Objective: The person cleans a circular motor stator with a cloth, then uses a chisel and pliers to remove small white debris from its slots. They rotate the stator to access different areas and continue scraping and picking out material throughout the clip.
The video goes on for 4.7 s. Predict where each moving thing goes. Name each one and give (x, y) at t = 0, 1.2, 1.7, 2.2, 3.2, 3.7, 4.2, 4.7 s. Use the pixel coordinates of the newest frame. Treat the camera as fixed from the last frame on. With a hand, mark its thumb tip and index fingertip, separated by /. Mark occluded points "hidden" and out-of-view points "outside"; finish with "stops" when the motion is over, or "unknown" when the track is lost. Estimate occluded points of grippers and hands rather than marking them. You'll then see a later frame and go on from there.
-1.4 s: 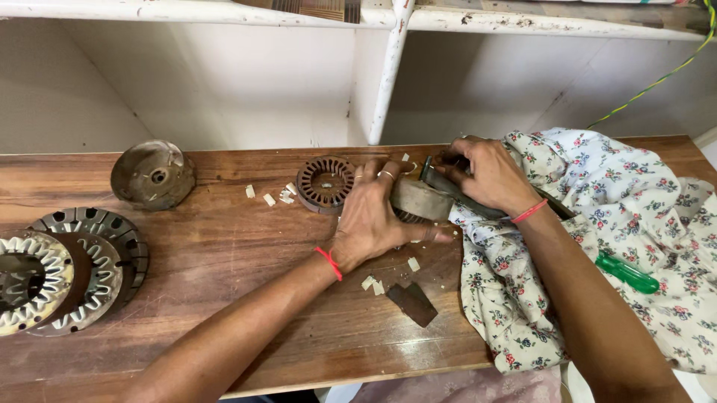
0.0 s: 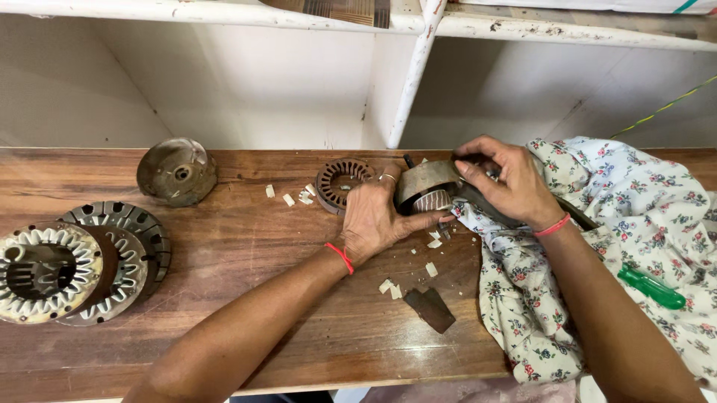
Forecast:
metal motor housing with rotor and shaft: (427, 186) (441, 200) (440, 195) (412, 170) (439, 196) stops
left hand: (443, 220)/(399, 178) (441, 238)/(420, 179) (432, 238)/(420, 173) (297, 148)/(350, 83) (414, 205)/(412, 171) (419, 202)/(417, 170) stops
right hand: (464, 168)/(466, 157) (538, 236)/(554, 174) (469, 249)/(442, 161) (665, 165)/(648, 63) (429, 229)/(429, 172) (440, 233)/(436, 162) (439, 233)/(436, 161) (445, 229)/(443, 165)

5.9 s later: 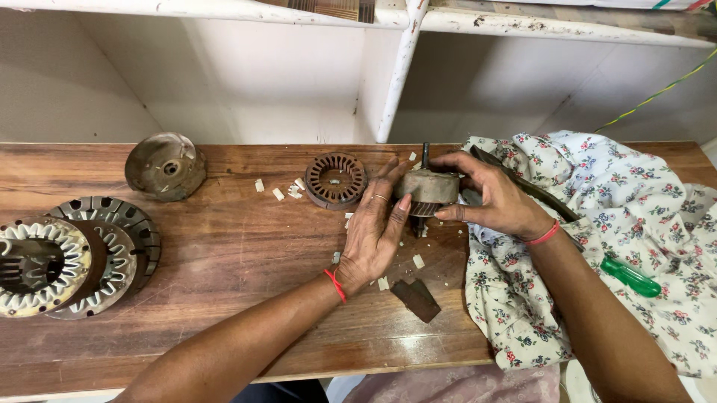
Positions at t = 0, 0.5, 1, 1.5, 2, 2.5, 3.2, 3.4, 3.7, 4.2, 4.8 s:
metal motor housing with rotor and shaft: (429, 188) (427, 187) (427, 188) (427, 188) (417, 193) (417, 193) (429, 189) (429, 188) (432, 178) (407, 169) (405, 173)
left hand: (408, 197)/(402, 162) (407, 198)/(402, 163) (410, 198)/(402, 165) (411, 196)/(400, 162) (418, 186)/(398, 130) (404, 156)/(395, 100) (430, 221)/(417, 137) (425, 215)/(418, 161) (418, 180)/(407, 146) (413, 194)/(406, 163) (383, 192)/(392, 148)
right hand: (438, 219)/(430, 164) (437, 220)/(430, 166) (440, 219)/(429, 167) (439, 219)/(429, 167) (438, 194)/(445, 115) (393, 163)/(392, 107) (450, 138)/(436, 131) (439, 149)/(430, 140) (450, 144)/(448, 137) (442, 151)/(442, 144) (443, 174)/(445, 175)

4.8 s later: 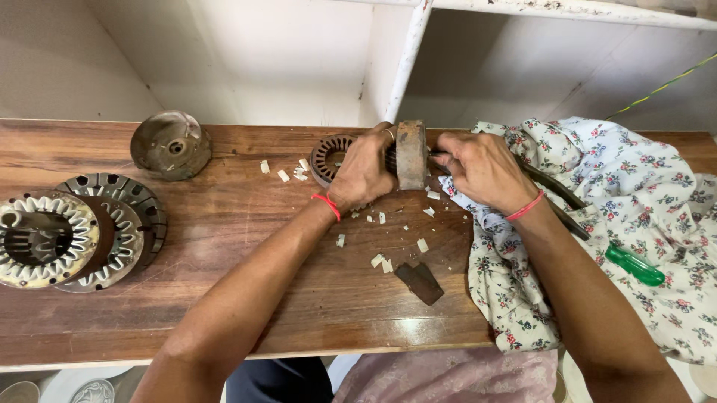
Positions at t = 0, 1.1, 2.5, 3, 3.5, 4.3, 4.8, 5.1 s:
flat metal scraper blade: hidden hidden (489, 187) (463, 126) (456, 136) (450, 144) (484, 150) (484, 150)
left hand: (388, 175)/(398, 131) (425, 200)/(410, 111) (420, 197)/(420, 117) (426, 198)/(420, 118) (424, 191)/(417, 118) (420, 197)/(416, 119) stops
right hand: (449, 157)/(452, 158) (444, 156)/(449, 152) (462, 168)/(468, 151) (456, 139)/(470, 122) (458, 140)/(457, 130) (461, 151)/(450, 147) (469, 159)/(457, 153) (462, 162)/(455, 155)

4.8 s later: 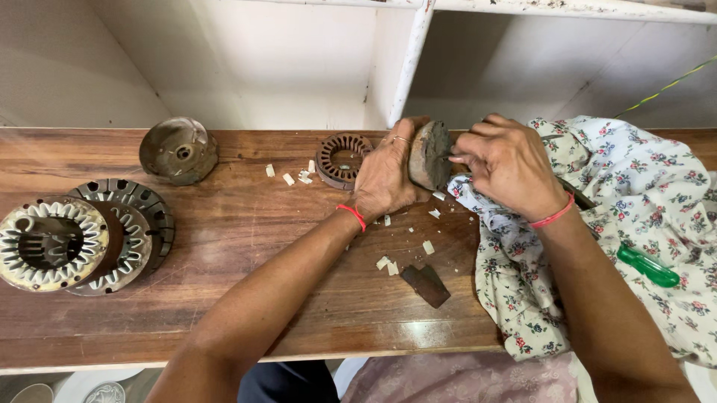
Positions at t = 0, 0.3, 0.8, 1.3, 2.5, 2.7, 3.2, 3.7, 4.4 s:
flat metal scraper blade: (493, 147) (493, 148) (469, 135) (467, 144) (470, 141) (489, 144) (476, 150) (477, 149) (493, 125)
left hand: (428, 198)/(423, 120) (429, 196)/(422, 118) (443, 201)/(429, 120) (430, 201)/(434, 120) stops
right hand: (477, 158)/(465, 152) (471, 161)/(463, 154) (493, 145)/(467, 139) (472, 147)/(464, 144) (489, 141)/(470, 138) (490, 152)/(468, 144) (475, 150)/(473, 139) (467, 146)/(473, 142) (480, 138)/(487, 120)

